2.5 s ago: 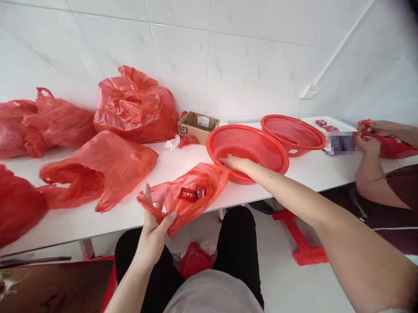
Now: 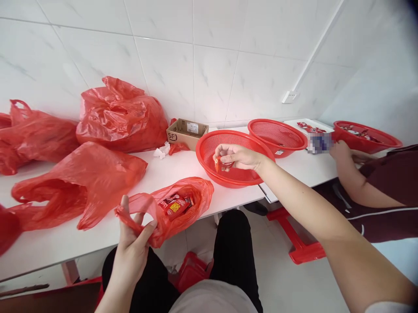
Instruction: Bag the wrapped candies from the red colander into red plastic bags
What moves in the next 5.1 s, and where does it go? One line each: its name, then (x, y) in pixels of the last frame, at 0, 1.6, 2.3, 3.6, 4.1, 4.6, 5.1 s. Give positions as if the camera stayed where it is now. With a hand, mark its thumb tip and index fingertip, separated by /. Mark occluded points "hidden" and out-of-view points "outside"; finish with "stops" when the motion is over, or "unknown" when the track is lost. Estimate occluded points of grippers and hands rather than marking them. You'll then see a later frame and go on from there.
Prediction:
red plastic bag: (172, 209) (167, 210) (164, 211) (167, 211) (151, 195) (156, 228) (164, 256)
red plastic colander: (235, 158) (235, 158) (238, 161) (314, 157) stops
left hand: (160, 218)/(123, 198) (153, 225)/(114, 205) (145, 222)/(128, 207) (125, 234)/(128, 231) unknown

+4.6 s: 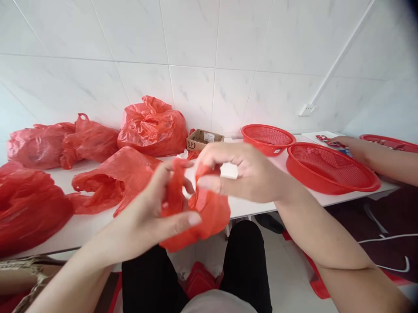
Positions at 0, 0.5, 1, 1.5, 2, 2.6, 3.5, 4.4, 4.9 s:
red plastic bag: (195, 209) (193, 238) (189, 229) (200, 224) (206, 194) (203, 245) (196, 231) (184, 237) hidden
left hand: (192, 213)/(191, 172) (191, 190)/(186, 205) (194, 200)/(196, 206) (186, 194)/(198, 187) (174, 217)/(178, 225) (199, 209)/(199, 222) (192, 214)/(193, 204) (165, 210)/(170, 205) unknown
right hand: (199, 182)/(205, 188) (199, 200)/(199, 193) (203, 207)/(198, 200) (195, 194)/(191, 198) (225, 165)/(226, 172) (198, 198)/(194, 191) (198, 212)/(196, 203) (201, 213)/(200, 216) (262, 152)/(266, 146)

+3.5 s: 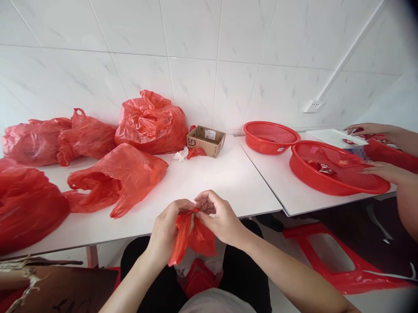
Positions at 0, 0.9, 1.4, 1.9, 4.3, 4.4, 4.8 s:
red plastic bag: (194, 235) (180, 242) hidden hidden hidden hidden hidden
red plastic bag: hidden hidden hidden hidden (188, 204) (186, 206) (196, 215)
red plastic colander: (272, 137) (272, 137) (273, 138) (250, 148) (248, 160) stops
dark red candy with white emblem: hidden hidden hidden hidden (218, 199) (217, 199) (225, 191)
left hand: (190, 217)/(191, 206) (161, 213)/(166, 208) unknown
right hand: (196, 215)/(194, 205) (200, 215)/(198, 219) (264, 150)/(268, 144) (242, 160)/(242, 159) (207, 201)/(206, 195) (208, 203)/(207, 194) (222, 197)/(215, 186)

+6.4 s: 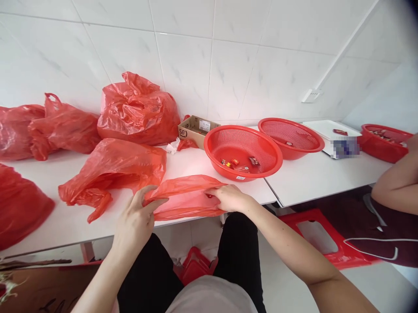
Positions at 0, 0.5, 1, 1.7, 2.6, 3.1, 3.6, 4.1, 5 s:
red plastic bag: (186, 197) (196, 205) (210, 210) (202, 210) stops
dark red candy with white emblem: (210, 195) (217, 199) stops
red and gold wrapped candies: (226, 163) (226, 163) (218, 173) (199, 199) (199, 194) stops
small orange-red wrapped candy: (235, 162) (235, 162) (235, 162) (235, 162) (232, 162) (192, 213) stops
square red candy packet: (242, 169) (242, 169) (242, 169) (242, 169) (242, 169) (242, 169) (243, 170) (244, 169) (211, 187)
left hand: (148, 207)/(164, 198) (159, 213)/(175, 197) (188, 206)/(188, 187) (180, 200)/(174, 185) (160, 241)/(146, 214) (175, 229)/(173, 211) (173, 228)/(163, 205) (173, 229)/(162, 206) (176, 226)/(164, 202)
right hand: (219, 205)/(206, 198) (219, 195)/(210, 189) unknown

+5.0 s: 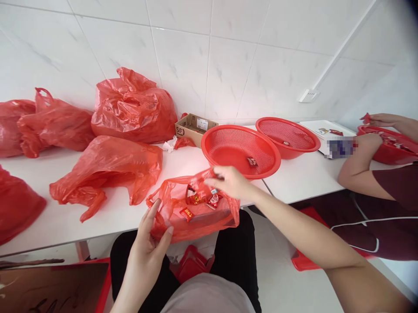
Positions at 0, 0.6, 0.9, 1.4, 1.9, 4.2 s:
red plastic bag: (195, 207) (192, 206) (192, 207) (191, 206) (184, 206) (180, 279)
square red candy packet: (206, 185) (195, 197) (195, 197) (195, 197) (195, 197) hidden
dark red candy with white emblem: (251, 162) (250, 161) (249, 161) (227, 160) (179, 206) hidden
left hand: (170, 224)/(158, 200) (169, 221)/(157, 197) (167, 222)/(156, 199) (166, 221)/(155, 199) (155, 223)/(138, 201) (187, 258)/(197, 273)
right hand: (204, 181)/(204, 183) (221, 159)/(215, 152) (247, 170)/(243, 163) (232, 160)/(222, 151) (209, 190)/(201, 181) (183, 284)/(178, 263)

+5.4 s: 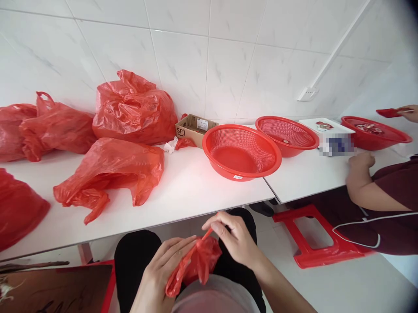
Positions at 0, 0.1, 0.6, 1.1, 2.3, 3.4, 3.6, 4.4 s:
red plastic bag: (199, 259) (196, 247) (195, 262) (201, 281) (200, 270) (186, 245) (183, 257) (173, 267)
left hand: (184, 265)/(199, 245) (182, 276)/(196, 257) (182, 244)/(196, 241) (194, 242)/(197, 268) (176, 236)/(179, 251) (185, 250)/(183, 250) (183, 239)/(177, 234) (176, 245)/(184, 240)
right hand: (214, 221)/(208, 230) (224, 206)/(217, 212) (211, 215)/(207, 224) (197, 224)/(194, 214) (198, 237)/(204, 239) (201, 237)/(190, 228) (192, 244)/(186, 241) (188, 244)/(191, 248)

